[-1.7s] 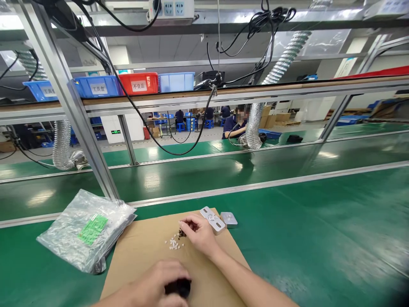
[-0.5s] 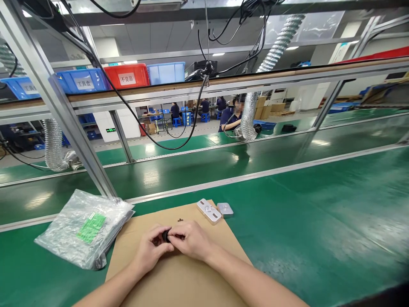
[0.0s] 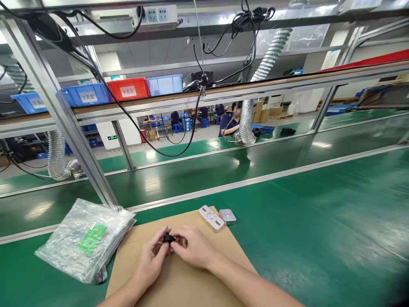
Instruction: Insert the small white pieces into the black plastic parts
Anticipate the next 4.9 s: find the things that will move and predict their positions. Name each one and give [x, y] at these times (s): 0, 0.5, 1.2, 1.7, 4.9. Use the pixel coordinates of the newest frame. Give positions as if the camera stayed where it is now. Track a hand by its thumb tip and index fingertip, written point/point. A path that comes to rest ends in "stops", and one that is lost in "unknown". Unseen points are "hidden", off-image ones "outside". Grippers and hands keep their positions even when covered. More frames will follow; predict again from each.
black plastic part: [169, 239] [170, 239] [170, 242] [171, 241] [179, 276]
left hand: [168, 243]/[169, 228] [170, 243]/[173, 234] [170, 245]/[175, 239] [171, 247]/[176, 236] unknown
right hand: [175, 244]/[172, 243] [177, 244]/[175, 244] [177, 246]/[179, 248] [177, 245]/[179, 249] [186, 278]/[183, 273]

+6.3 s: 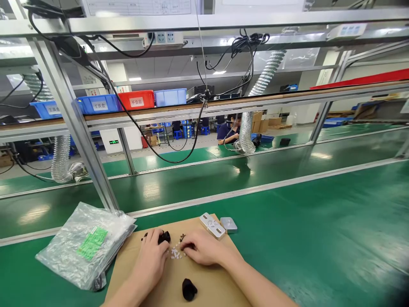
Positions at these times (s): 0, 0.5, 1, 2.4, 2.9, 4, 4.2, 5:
black plastic part: [166, 237] [165, 238] [165, 238] [165, 238] [165, 238] [173, 247] [173, 247] [171, 241]
left hand: [165, 251]/[169, 254] [163, 249]/[168, 257] [177, 248]/[175, 260] [170, 242]/[171, 255] [174, 245]/[173, 259] [171, 255]/[175, 240] [171, 254]/[176, 239] [171, 246]/[171, 232]
right hand: [190, 250]/[180, 253] [193, 252]/[188, 254] [193, 251]/[188, 253] [176, 246]/[170, 253] [177, 248]/[176, 254] [177, 246]/[178, 256] [177, 246]/[180, 258] [177, 244]/[178, 248]

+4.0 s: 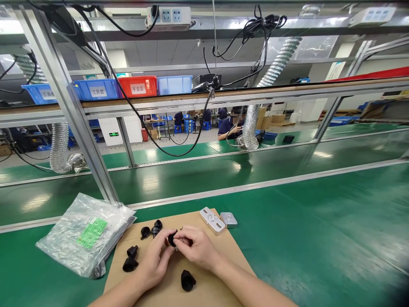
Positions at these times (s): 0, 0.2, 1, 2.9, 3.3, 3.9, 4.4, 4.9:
black plastic part: [173, 240] [172, 239] [171, 233] [180, 269] stops
left hand: [170, 246]/[175, 233] [170, 246]/[175, 232] [170, 238]/[171, 224] [168, 243]/[175, 246] [169, 242]/[176, 247] [166, 240]/[170, 246] [168, 237]/[169, 245] [173, 234]/[171, 245]
right hand: [177, 238]/[178, 248] [177, 238]/[180, 250] [177, 236]/[178, 240] [193, 235]/[190, 239] unknown

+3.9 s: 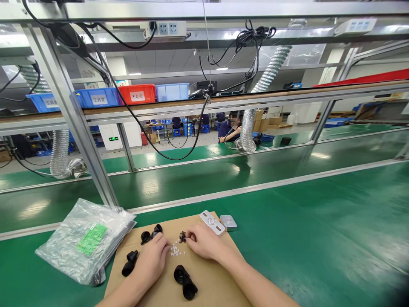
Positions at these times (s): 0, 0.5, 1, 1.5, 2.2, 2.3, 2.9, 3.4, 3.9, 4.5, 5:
black plastic part: [155, 233] [155, 233] [155, 233] [155, 233] [155, 233] [156, 233] [157, 233] [171, 241] stops
left hand: [166, 244]/[170, 250] [168, 241]/[169, 250] [173, 238]/[171, 249] [173, 237]/[172, 250] [172, 237]/[170, 251] [169, 237]/[167, 244] [159, 235]/[163, 225] [171, 249]/[173, 234] [172, 249]/[173, 233] [171, 246]/[169, 226] [172, 244]/[173, 239]
right hand: [192, 240]/[191, 244] [177, 240]/[177, 243] [176, 242]/[175, 245] [177, 242]/[173, 247] [177, 243]/[174, 247] [178, 242]/[176, 245] [179, 239]/[178, 242] [178, 243]/[175, 249] [180, 243]/[180, 253] [179, 242]/[175, 237] [178, 244]/[174, 246]

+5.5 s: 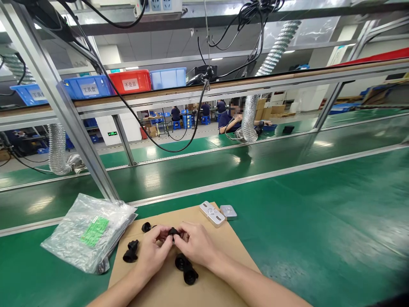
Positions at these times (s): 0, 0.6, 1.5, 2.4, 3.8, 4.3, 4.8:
black plastic part: [173, 233] [168, 268] [168, 276] stops
left hand: [171, 235]/[173, 233] [172, 253]/[179, 251] [171, 240]/[172, 247] [175, 232]/[172, 243] [172, 228]/[171, 240] stops
right hand: [178, 236]/[180, 241] [192, 227]/[189, 232] [192, 231]/[189, 236] [178, 234]/[176, 236] [175, 236]/[166, 231] [175, 235]/[166, 231] [175, 240]/[168, 240]

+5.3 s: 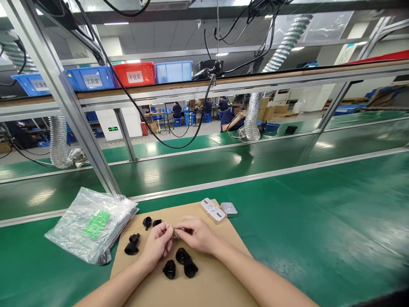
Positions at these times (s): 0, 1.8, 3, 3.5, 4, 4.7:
black plastic part: [157, 223] [170, 226] [176, 225] [176, 226] stops
left hand: [174, 225]/[171, 238] [176, 237]/[177, 220] [178, 233]/[177, 220] unknown
right hand: [178, 231]/[173, 234] [173, 228]/[173, 229] [181, 228]/[182, 234] unknown

